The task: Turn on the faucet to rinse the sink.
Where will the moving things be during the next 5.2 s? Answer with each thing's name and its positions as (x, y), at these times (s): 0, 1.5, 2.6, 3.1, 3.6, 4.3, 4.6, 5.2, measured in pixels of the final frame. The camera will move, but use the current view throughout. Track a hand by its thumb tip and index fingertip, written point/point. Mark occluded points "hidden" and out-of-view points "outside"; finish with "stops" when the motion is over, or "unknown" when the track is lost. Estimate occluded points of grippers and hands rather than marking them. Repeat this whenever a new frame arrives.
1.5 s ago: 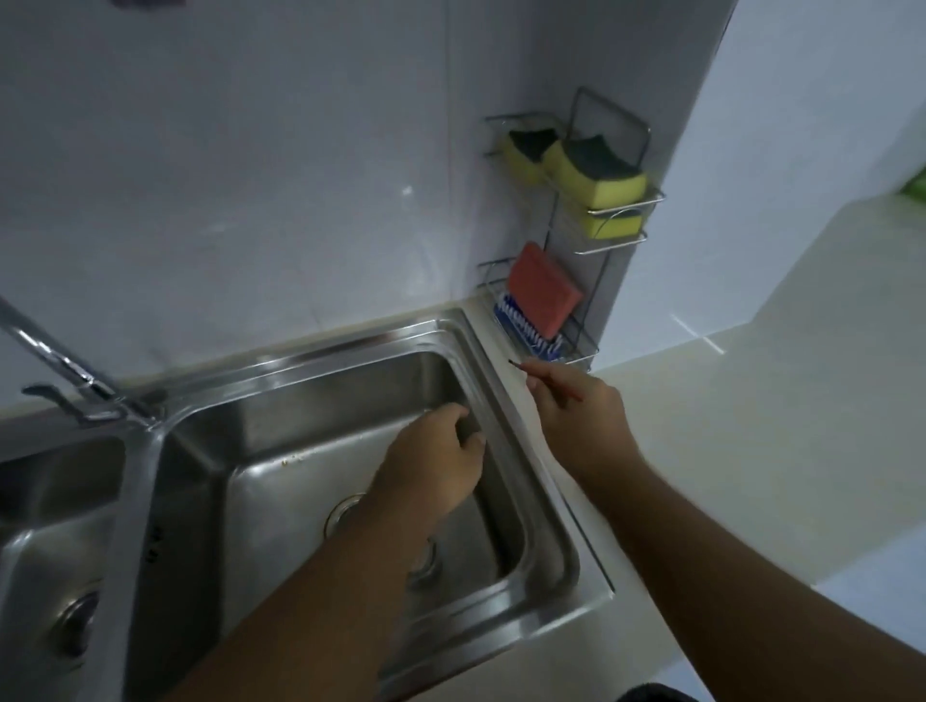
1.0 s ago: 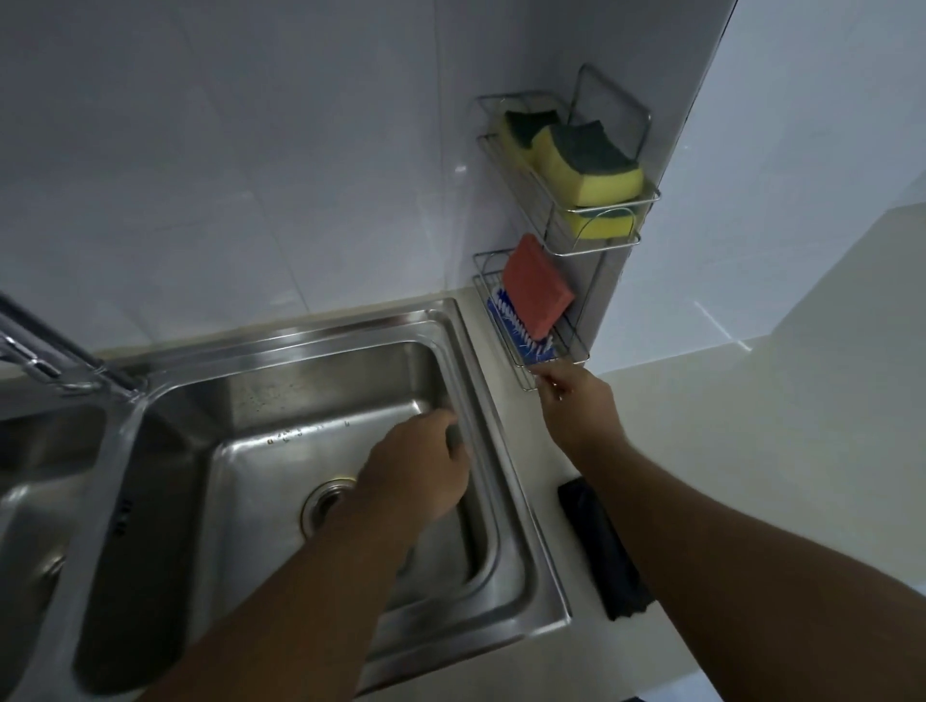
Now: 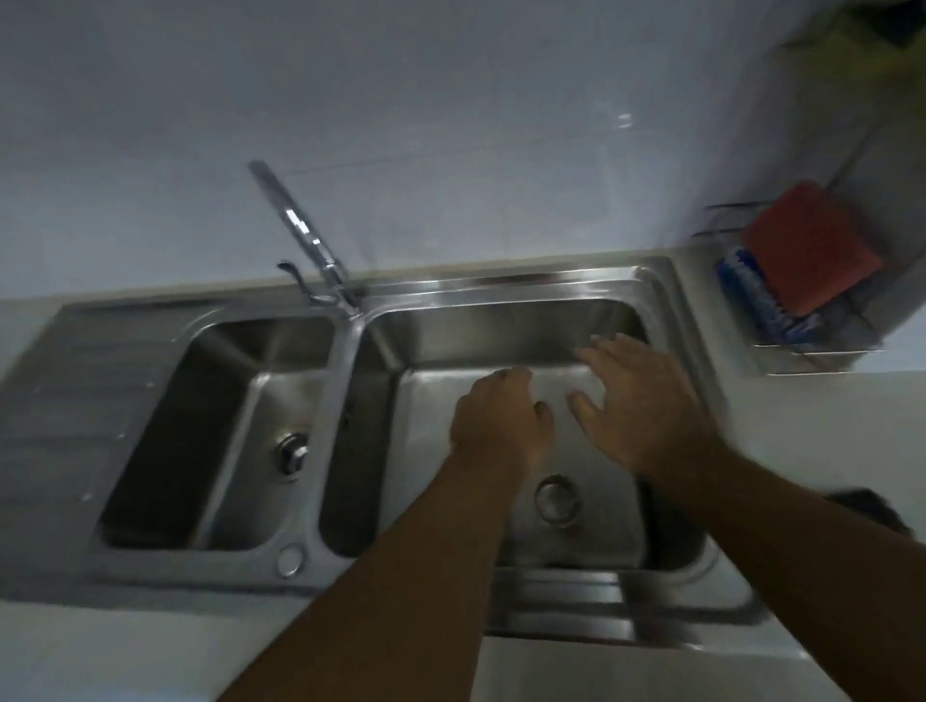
left hand: (544, 396)/(530, 370) (349, 333)/(340, 299) (435, 460)/(415, 424) (441, 425)/(421, 391) (444, 454)/(426, 417) (441, 460)/(422, 430) (448, 460)/(455, 430) (469, 431)/(454, 404)
right hand: (567, 390)/(579, 343) (423, 398)/(441, 365) (482, 411)/(511, 381) (460, 437)/(456, 403) (465, 461)/(459, 439) (538, 406)/(543, 425) (523, 408)/(529, 410) (520, 407)/(521, 384)

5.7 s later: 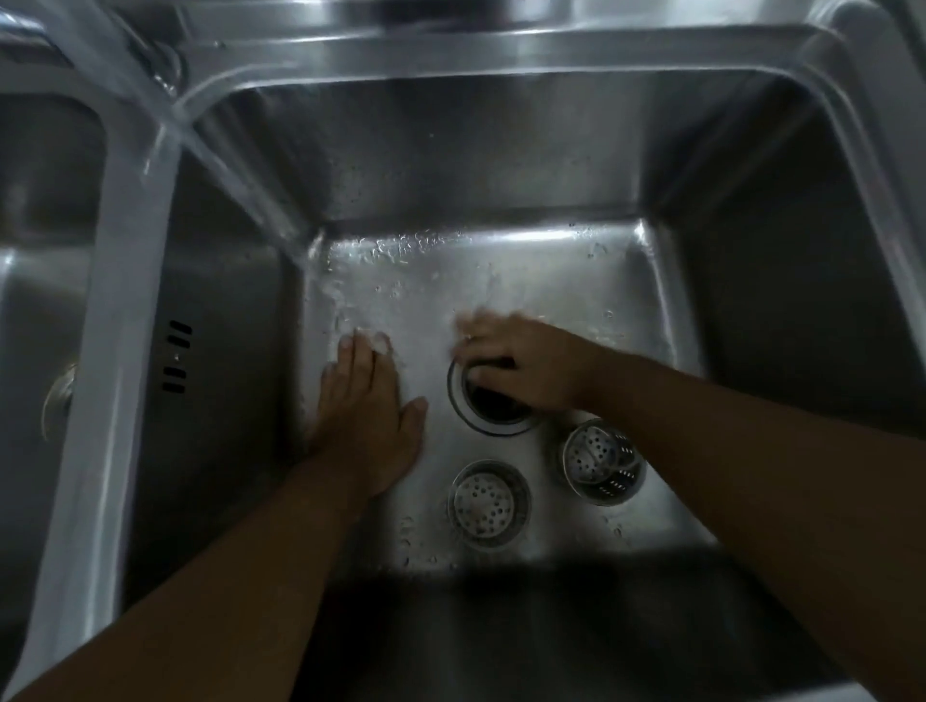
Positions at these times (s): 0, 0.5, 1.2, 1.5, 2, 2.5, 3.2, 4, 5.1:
small perforated metal sink strainer: (488, 502) (488, 502) (488, 502) (488, 502) (488, 502) (487, 500) (386, 343) (400, 324) (473, 373)
left hand: (420, 396)/(381, 330) (433, 412)/(407, 336) (430, 456)/(458, 398) (354, 402)/(350, 354) (381, 415)/(383, 404) (454, 481)/(442, 502) (333, 349)/(356, 369) (372, 347)/(377, 382) (437, 398)/(439, 427)
right hand: (473, 373)/(462, 350) (501, 350)/(521, 382) (500, 344)/(519, 366) (457, 329)/(475, 276) (446, 358)/(436, 356) (467, 412)/(477, 412) (398, 311)/(394, 317) (426, 295)/(416, 292) (518, 378)/(551, 396)

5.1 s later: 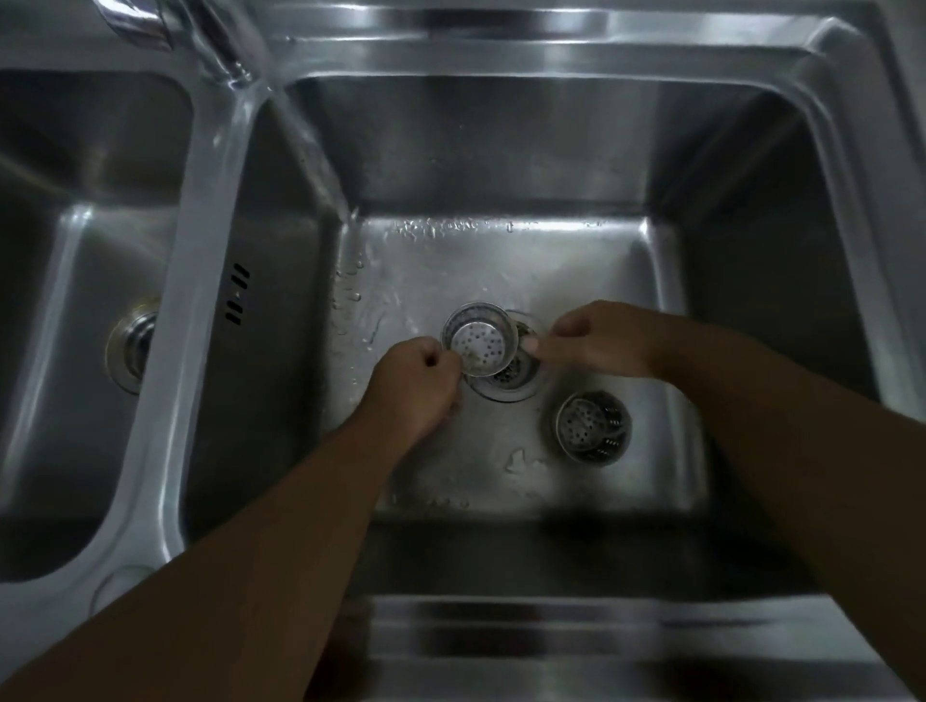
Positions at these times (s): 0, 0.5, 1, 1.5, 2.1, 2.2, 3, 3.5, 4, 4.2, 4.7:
chrome faucet lever: (127, 17) (127, 17) (127, 17) (127, 17) (127, 17) (127, 17) (127, 17) (127, 17) (127, 17) (127, 17) outside
small perforated metal sink strainer: (480, 340) (496, 345) (394, 378) (398, 426) (400, 423) (404, 422) (480, 468) stops
metal strainer basket with handle: (592, 427) (585, 417) (455, 301) (400, 307) (392, 310) (441, 312) (567, 478) stops
left hand: (447, 358)/(447, 384) (472, 361)/(466, 388) (360, 392)/(370, 411) (365, 447)/(367, 462) (362, 438)/(370, 451) (367, 434)/(373, 453) (426, 377)/(387, 357) (480, 342)/(476, 294) (347, 304)/(339, 238) (285, 203)/(275, 135) outside
right hand: (518, 340)/(548, 364) (596, 393)/(599, 391) (488, 296)/(483, 300) (433, 305)/(429, 300) (423, 308)/(424, 302) (471, 311)/(473, 307) (550, 363)/(562, 367) (555, 310)/(605, 270) (405, 320)/(405, 275) (352, 267)/(355, 241) (300, 174)/(320, 167)

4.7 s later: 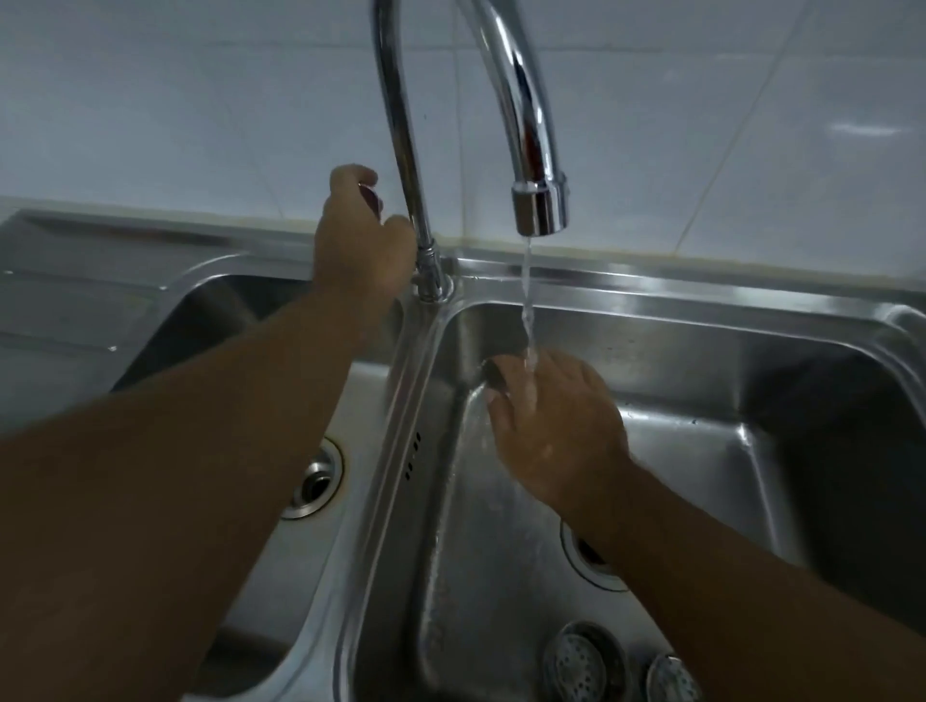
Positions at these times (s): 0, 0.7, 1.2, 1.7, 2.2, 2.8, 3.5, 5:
curved chrome faucet spout: (503, 58) (276, 16) (111, 28) (313, 249) stops
chrome faucet lever: (370, 203) (258, 215) (333, 202) (364, 197) (350, 241) stops
left hand: (391, 224)/(370, 179) (321, 316)/(324, 263) (156, 352)/(192, 328) (269, 462)/(277, 425) (278, 470)/(294, 445) (257, 499)/(254, 440) (196, 515)/(230, 449) (217, 526)/(229, 454)
right hand: (494, 383)/(498, 372) (342, 216)/(310, 254) (115, 185)/(182, 149) (335, 253)/(365, 182) (254, 296)/(259, 276) (256, 372)/(245, 404) (265, 453)/(288, 407) (296, 467)/(313, 426)

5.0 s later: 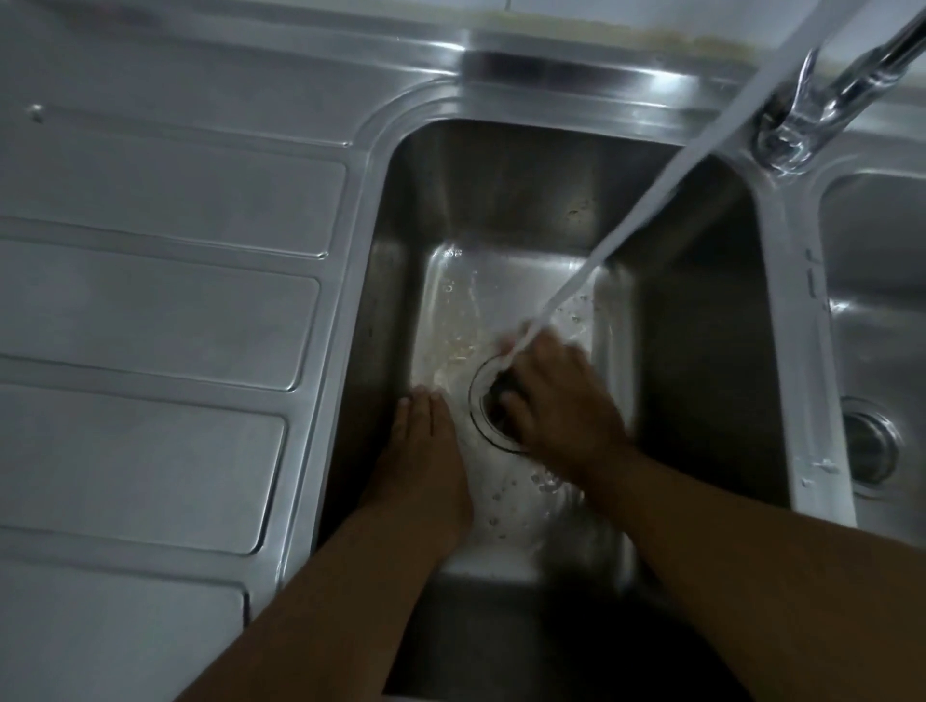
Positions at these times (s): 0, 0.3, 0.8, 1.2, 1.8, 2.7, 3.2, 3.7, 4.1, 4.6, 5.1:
left hand: (448, 470)/(432, 383) (502, 415)/(438, 354) (500, 439)/(455, 361) (514, 506)/(454, 374) (515, 506)/(455, 373) (515, 507)/(457, 373) (512, 506)/(457, 377) (532, 407)/(507, 337) (580, 325)/(533, 262) (631, 263)/(573, 183) outside
right hand: (510, 392)/(511, 340) (527, 430)/(578, 364) (537, 395)/(588, 332) (525, 368)/(537, 318) (481, 381)/(468, 332) (503, 431)/(515, 361) (539, 401)/(597, 348) (560, 363)/(577, 291) (718, 163)/outside (782, 18)/outside (836, 130)/outside

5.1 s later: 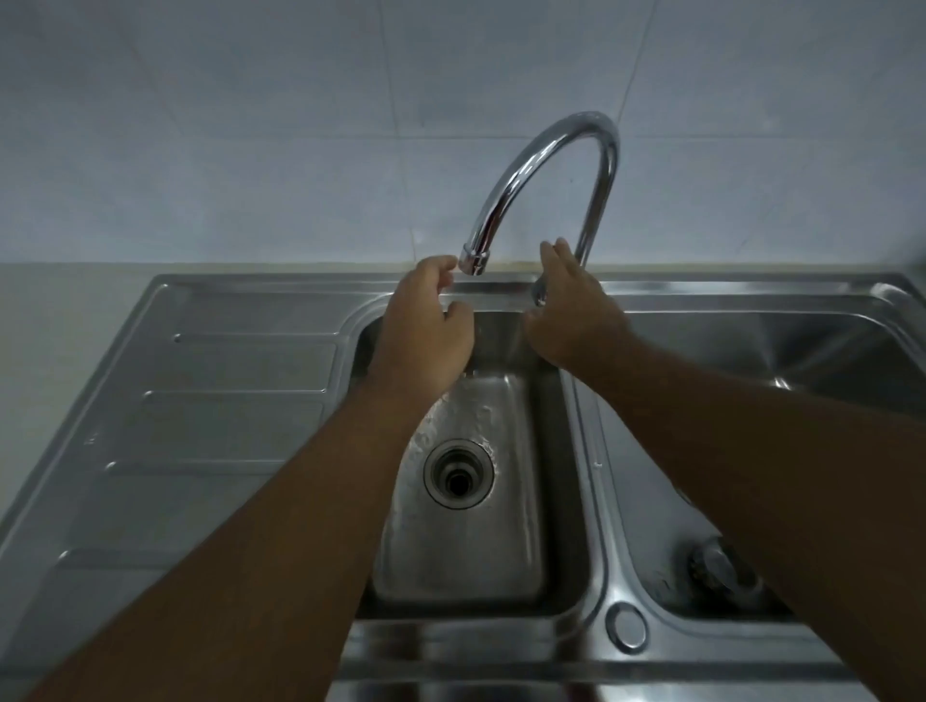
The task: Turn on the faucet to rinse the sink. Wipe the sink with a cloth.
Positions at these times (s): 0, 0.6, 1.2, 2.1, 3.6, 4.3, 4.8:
curved chrome faucet spout: (564, 130) (604, 147) (692, 154) (704, 143) hidden (729, 252) (729, 252)
dark cloth: hidden hidden outside outside outside outside (819, 419)
left hand: (457, 300)/(456, 258) (542, 278)/(553, 304) (774, 284)/(750, 315) (812, 252)/(776, 285) outside (907, 504)/(857, 465) (672, 466)/(643, 433)
right hand: (527, 315)/(546, 243) (616, 394)/(650, 319) (753, 400)/(769, 328) (820, 419)/(826, 348) outside outside/(924, 452) (780, 444)/(780, 408)

